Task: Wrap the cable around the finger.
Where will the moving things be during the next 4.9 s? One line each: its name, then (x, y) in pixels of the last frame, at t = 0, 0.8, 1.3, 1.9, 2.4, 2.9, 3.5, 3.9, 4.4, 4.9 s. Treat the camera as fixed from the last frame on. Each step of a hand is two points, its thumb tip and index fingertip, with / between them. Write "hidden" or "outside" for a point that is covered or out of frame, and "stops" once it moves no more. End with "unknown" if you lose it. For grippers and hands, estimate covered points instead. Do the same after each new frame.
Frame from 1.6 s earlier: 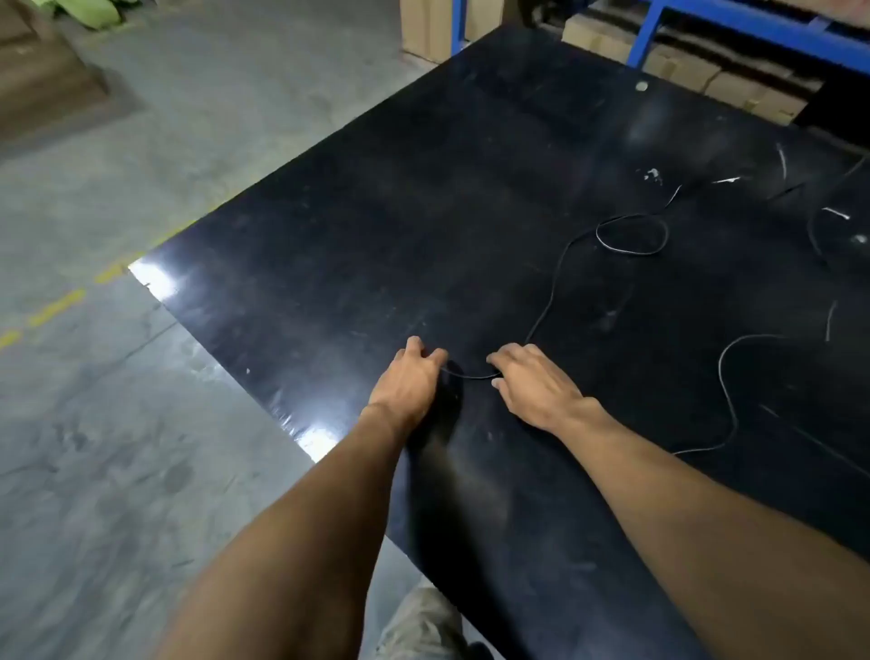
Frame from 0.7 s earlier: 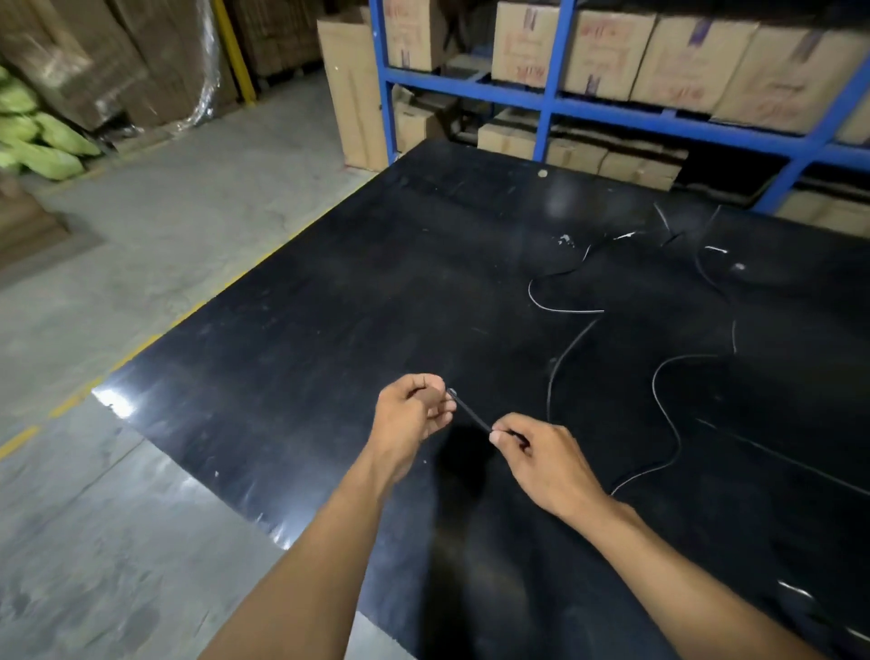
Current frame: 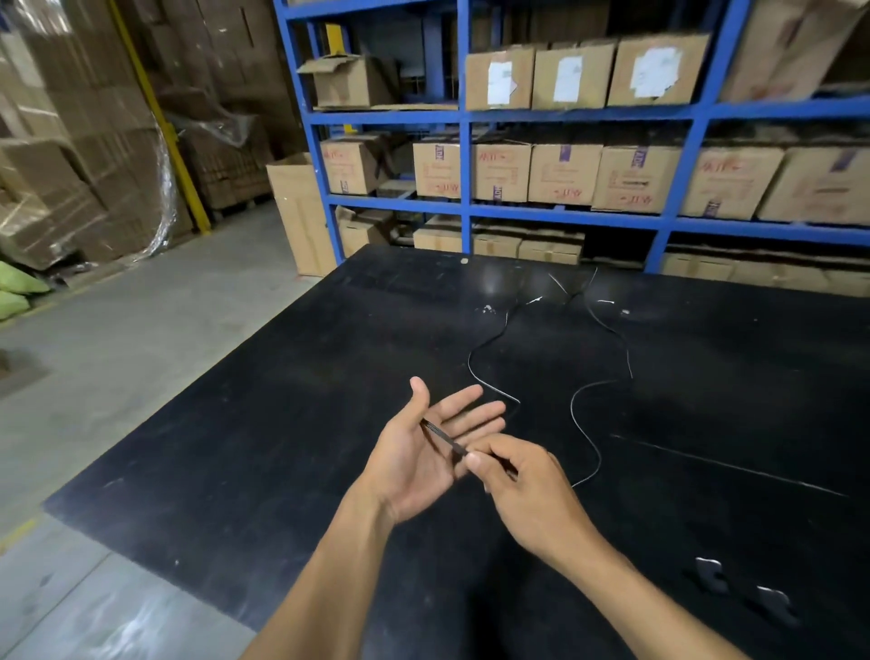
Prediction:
long black cable: (489, 381) (470, 398) (499, 427) (505, 417) (449, 354) (458, 342) (480, 397) (491, 423) (453, 352) (461, 336)
left hand: (417, 377)/(476, 395) (360, 317)/(409, 316) (438, 332)/(497, 347) (472, 369)/(518, 393) (404, 308)/(443, 314) (410, 279)/(453, 281) (449, 318)/(511, 336) (468, 350)/(514, 370) (412, 300)/(450, 308) (417, 282)/(451, 290)
right hand: (472, 456)/(465, 475) (448, 419)/(445, 440) (521, 420)/(517, 426) (533, 321)/(538, 327) (479, 350)/(488, 367) (475, 427)/(470, 453) (510, 377)/(510, 380) (518, 305)/(524, 309) (480, 325)/(493, 352) (480, 379)/(471, 406)

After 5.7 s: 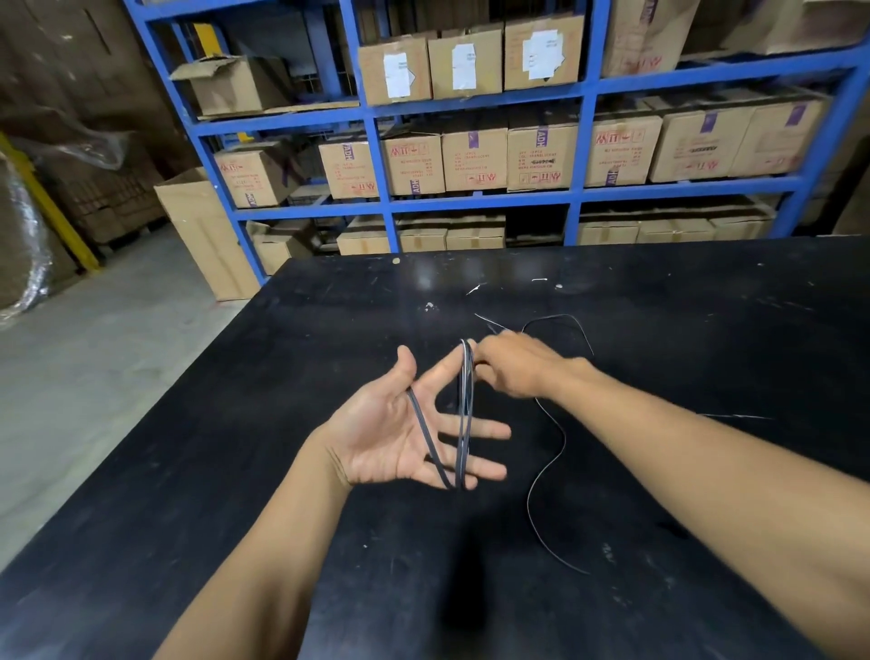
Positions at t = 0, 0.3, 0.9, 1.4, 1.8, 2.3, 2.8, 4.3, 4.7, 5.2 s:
long black cable: (464, 414) (470, 434) (401, 391) (390, 348) (396, 339) (424, 379) (449, 408) (401, 327) (402, 328) (432, 368)
left hand: (415, 344)/(483, 351) (429, 365)/(489, 376) (347, 349)/(400, 345) (331, 309)/(372, 309) (339, 293)/(390, 289) (375, 314)/(441, 319) (410, 335)/(471, 344) (342, 284)/(385, 286) (343, 276)/(400, 272) (386, 297)/(450, 305)
right hand: (480, 370)/(469, 378) (472, 316)/(466, 323) (434, 339)/(442, 350) (429, 403)/(429, 434) (434, 467)/(432, 494) (457, 360)/(453, 366) (448, 293)/(450, 291) (436, 400)/(430, 425) (440, 433)/(440, 456) (470, 323)/(463, 326)

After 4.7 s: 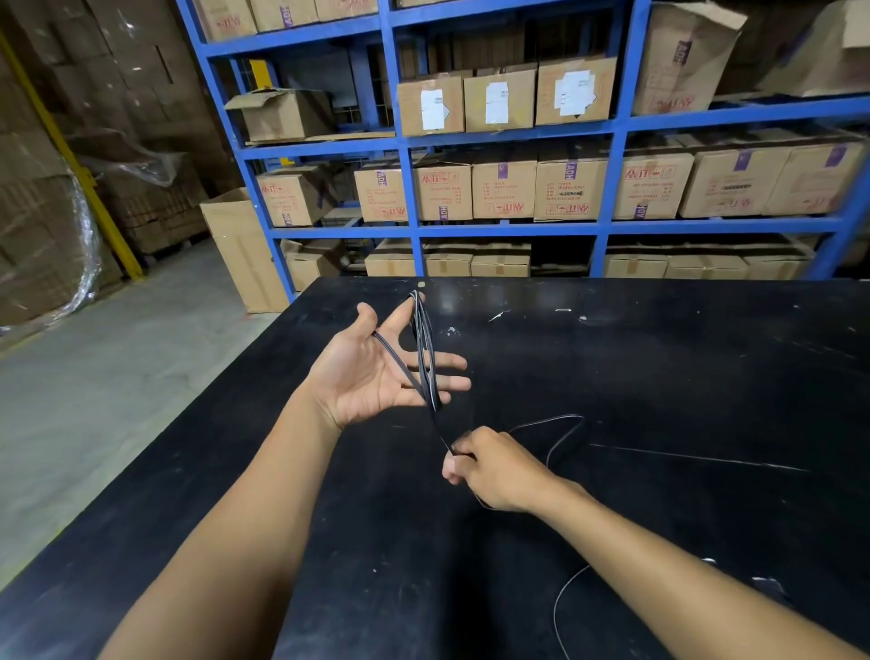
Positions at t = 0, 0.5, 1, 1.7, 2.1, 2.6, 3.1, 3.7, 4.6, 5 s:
long black cable: (426, 354) (453, 395) (466, 417) (434, 388) (429, 361) (429, 355) (429, 353) (459, 401) (434, 394) (414, 366)
left hand: (372, 302)/(426, 300) (413, 325)/(474, 335) (430, 347)/(484, 360) (389, 333)/(440, 339) (378, 311)/(426, 314) (378, 304)/(430, 304) (380, 298)/(444, 298) (415, 327)/(482, 336) (386, 343)/(435, 349) (361, 324)/(404, 325)
right hand: (457, 461)/(455, 485) (492, 352)/(485, 355) (488, 295)/(484, 297) (457, 349)/(469, 360) (441, 392)/(452, 416) (435, 452)/(448, 481) (455, 450)/(454, 461) (489, 317)/(477, 321) (445, 329)/(447, 328) (434, 392)/(447, 413)

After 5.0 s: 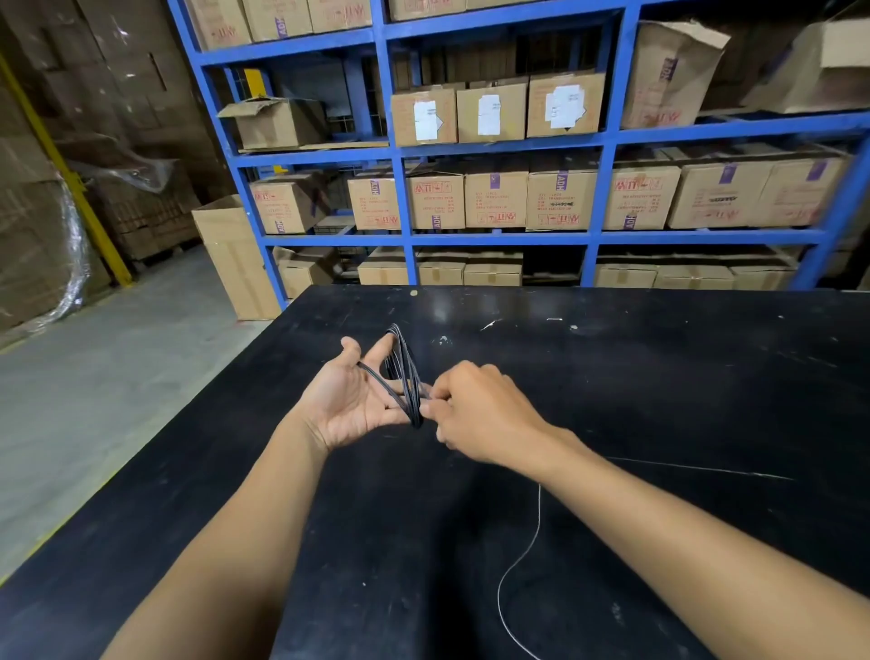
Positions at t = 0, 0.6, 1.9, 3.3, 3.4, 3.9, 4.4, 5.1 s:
long black cable: (405, 377) (417, 367) (455, 427) (438, 383) (443, 391) (446, 429) (458, 444) (462, 436)
left hand: (352, 335)/(395, 335) (364, 320)/(415, 319) (415, 356)/(470, 366) (389, 328)/(443, 328) (397, 332)/(455, 333) (411, 354)/(478, 367) (421, 365)/(481, 379) (421, 362)/(479, 376)
right hand: (424, 403)/(437, 424) (430, 497)/(452, 529) (471, 294)/(468, 297) (445, 497)/(443, 512) (451, 486)/(448, 494) (468, 395)/(464, 395) (485, 341)/(477, 344) (499, 316)/(492, 327)

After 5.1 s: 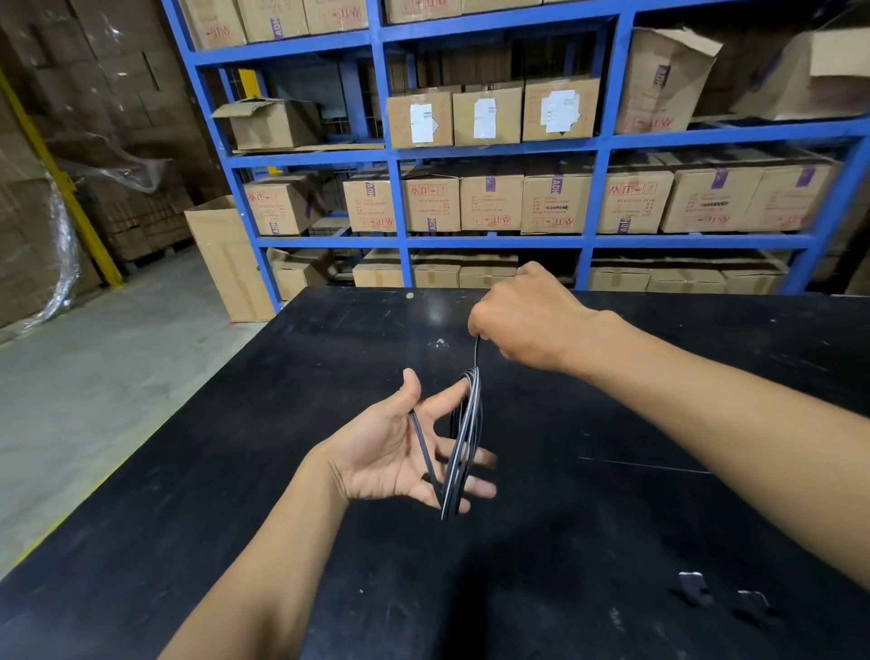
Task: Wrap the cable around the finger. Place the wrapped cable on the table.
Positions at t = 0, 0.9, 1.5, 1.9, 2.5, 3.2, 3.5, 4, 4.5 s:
long black cable: (462, 442) (467, 412) (467, 402) (470, 391) (479, 391) (498, 448) (485, 486) (490, 547) (595, 569)
left hand: (422, 368)/(479, 382) (422, 350)/(472, 357) (429, 339)/(487, 348) (433, 335)/(494, 348) (429, 324)/(508, 345) (434, 359)/(447, 370) (467, 425)/(475, 420) (477, 487)/(482, 486) (576, 504)/(580, 510)
right hand: (500, 321)/(493, 332) (482, 349)/(468, 342) (481, 362)/(477, 346) (462, 388)/(473, 344) (488, 371)/(485, 341) (514, 415)/(499, 390) (495, 445)/(482, 421) (502, 518)/(499, 491) (603, 526)/(596, 519)

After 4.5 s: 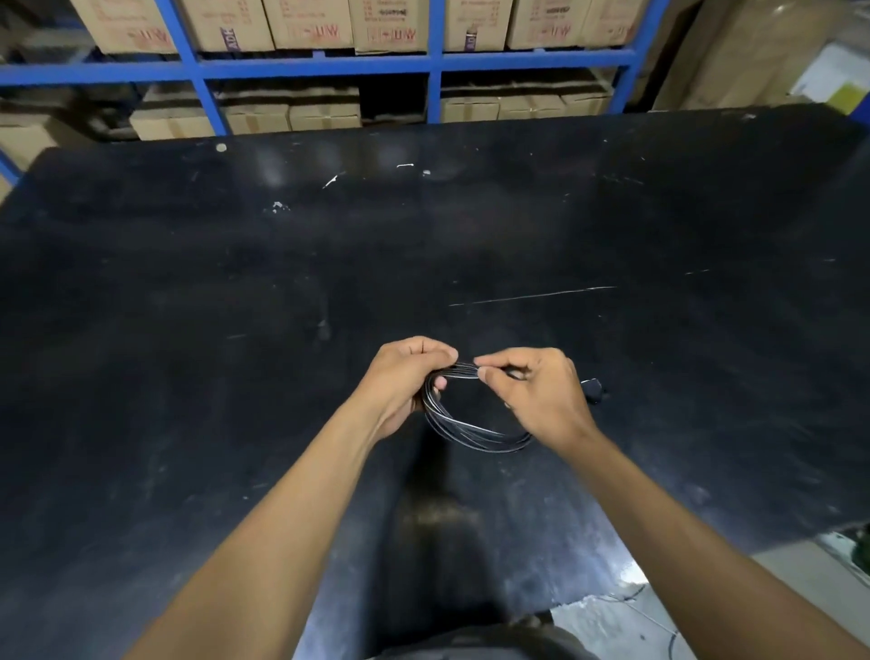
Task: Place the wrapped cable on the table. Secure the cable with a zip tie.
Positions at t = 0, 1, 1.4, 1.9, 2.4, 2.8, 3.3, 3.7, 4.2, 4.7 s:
long black cable: (478, 408) (517, 376) (491, 367) (505, 362) (514, 357) (518, 357) (520, 363) (521, 363) (526, 366) (527, 374)
small black cable tie: (551, 388) (551, 388) (552, 390) (562, 314) (523, 338) (521, 334) (517, 336) (519, 328) (525, 326) (523, 335)
left hand: (455, 354)/(459, 359) (475, 339)/(489, 337) (448, 338)/(460, 333) (468, 329)/(482, 328) (482, 319)/(496, 321) (493, 316)/(503, 318) (498, 316)/(505, 322) (497, 320)/(502, 325) (504, 322)/(510, 327) (509, 327)/(516, 332)
right hand: (482, 369)/(475, 364) (579, 341)/(571, 341) (571, 403)/(550, 384) (565, 318)/(565, 308) (528, 338)/(519, 333) (532, 337)/(528, 330) (529, 341)/(527, 334) (527, 326)/(517, 320) (526, 322)/(527, 322) (522, 323)/(524, 325)

